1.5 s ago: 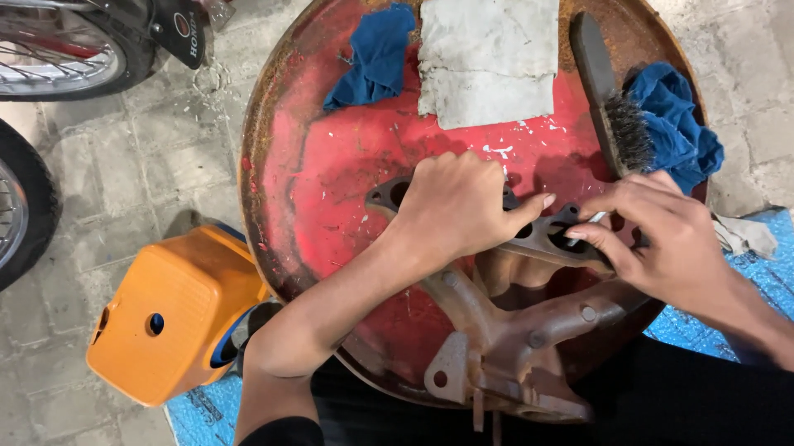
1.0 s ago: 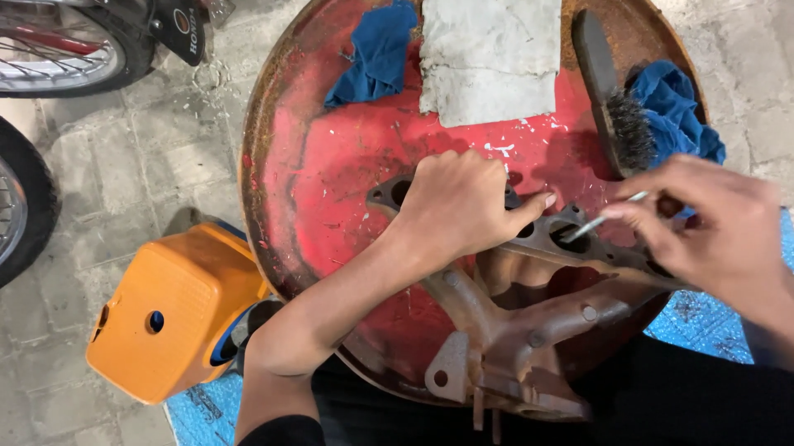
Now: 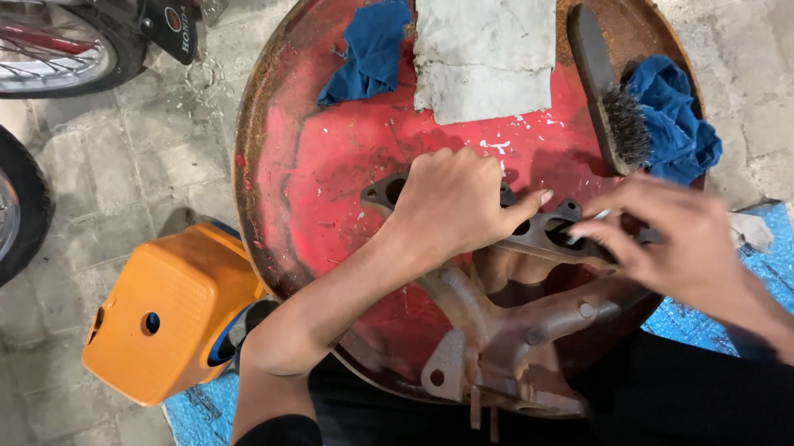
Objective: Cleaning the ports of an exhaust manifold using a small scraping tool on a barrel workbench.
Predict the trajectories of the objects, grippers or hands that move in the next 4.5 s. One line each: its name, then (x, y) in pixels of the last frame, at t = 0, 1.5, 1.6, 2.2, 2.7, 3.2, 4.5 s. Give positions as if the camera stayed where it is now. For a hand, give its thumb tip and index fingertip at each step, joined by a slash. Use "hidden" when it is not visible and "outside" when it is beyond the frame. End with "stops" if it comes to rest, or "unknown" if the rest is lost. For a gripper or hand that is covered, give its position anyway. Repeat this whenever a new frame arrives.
left hand: (543, 197)/(470, 206) (545, 197)/(469, 214) (545, 196)/(470, 210) (545, 198)/(466, 205) (543, 202)/(460, 219) (543, 198)/(460, 218) (544, 197)/(468, 204)
right hand: (575, 234)/(584, 215) (570, 237)/(578, 220) (580, 227)/(595, 208) (573, 227)/(582, 219) (572, 230)/(582, 220) (572, 225)/(587, 212) (580, 217)/(599, 209)

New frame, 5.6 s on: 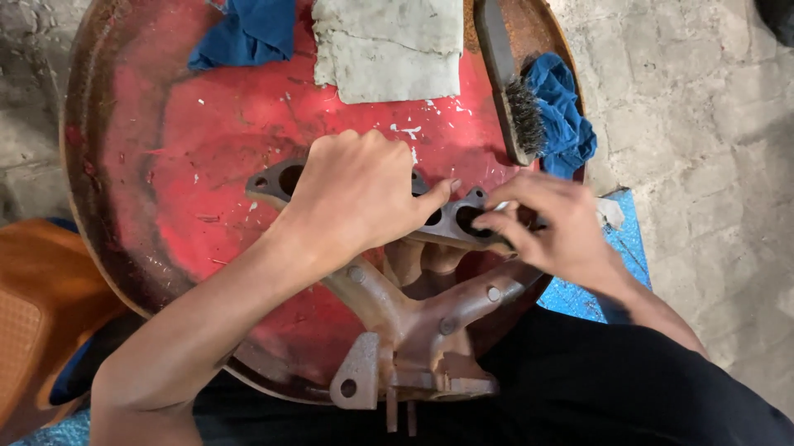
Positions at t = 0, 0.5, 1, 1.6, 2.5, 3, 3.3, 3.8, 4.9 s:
right hand: (475, 223)/(483, 210) (477, 225)/(491, 210) (494, 204)/(513, 199) (478, 219)/(493, 207) (482, 220)/(494, 199) (489, 222)/(506, 197) (484, 224)/(506, 206) (482, 223)/(508, 210) (494, 211)/(523, 193)

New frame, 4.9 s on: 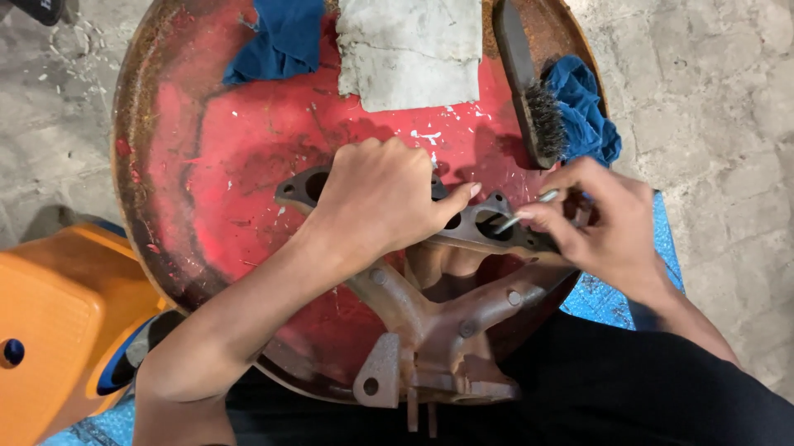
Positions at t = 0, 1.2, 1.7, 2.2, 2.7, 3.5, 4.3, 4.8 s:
right hand: (515, 215)/(544, 196) (504, 230)/(527, 212) (507, 228)/(531, 211) (515, 218)/(539, 201) (553, 204)/(580, 191) (523, 220)/(551, 207) (515, 218)/(548, 201) (507, 235)/(528, 213)

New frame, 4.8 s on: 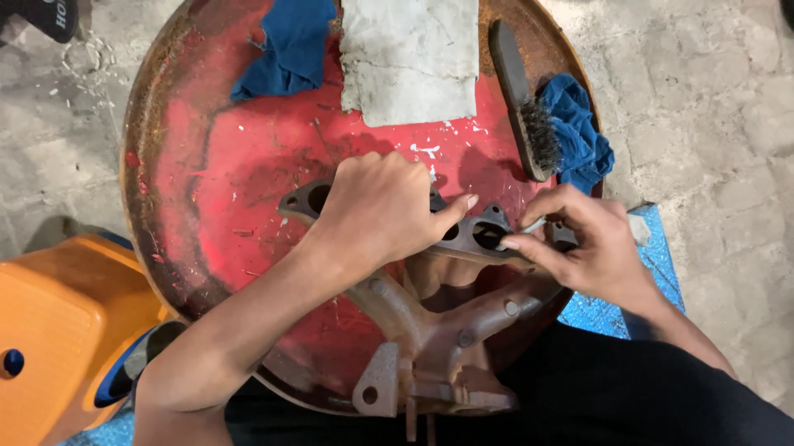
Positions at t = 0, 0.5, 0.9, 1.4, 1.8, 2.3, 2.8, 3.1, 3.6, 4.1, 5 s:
small metal scraping tool: (524, 232) (524, 225) (507, 232) (519, 225) (518, 227) (507, 231) (521, 222) (512, 226) (514, 229) (519, 222) (507, 229)
right hand: (504, 246)/(523, 225) (516, 231)/(530, 213) (492, 246)/(499, 227) (502, 240)/(514, 223) (502, 245)/(513, 221) (489, 250)/(490, 222) (513, 239)/(557, 196) (499, 242)/(535, 217) (509, 234)/(541, 222) (515, 223)/(558, 206) (496, 235)/(528, 216)

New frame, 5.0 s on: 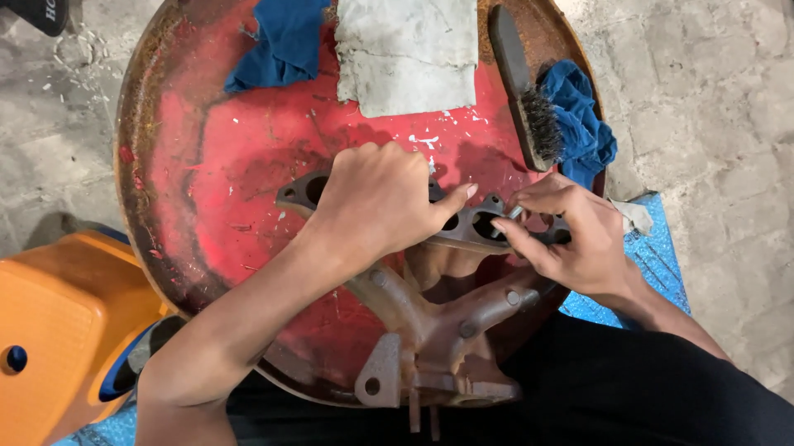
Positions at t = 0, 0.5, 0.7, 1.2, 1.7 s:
small metal scraping tool: (507, 221) (505, 219) (504, 218) (507, 215) (498, 208)
right hand: (496, 226)/(528, 207) (491, 232)/(524, 211) (492, 231)/(523, 213) (496, 218)/(521, 206) (489, 219)/(507, 191)

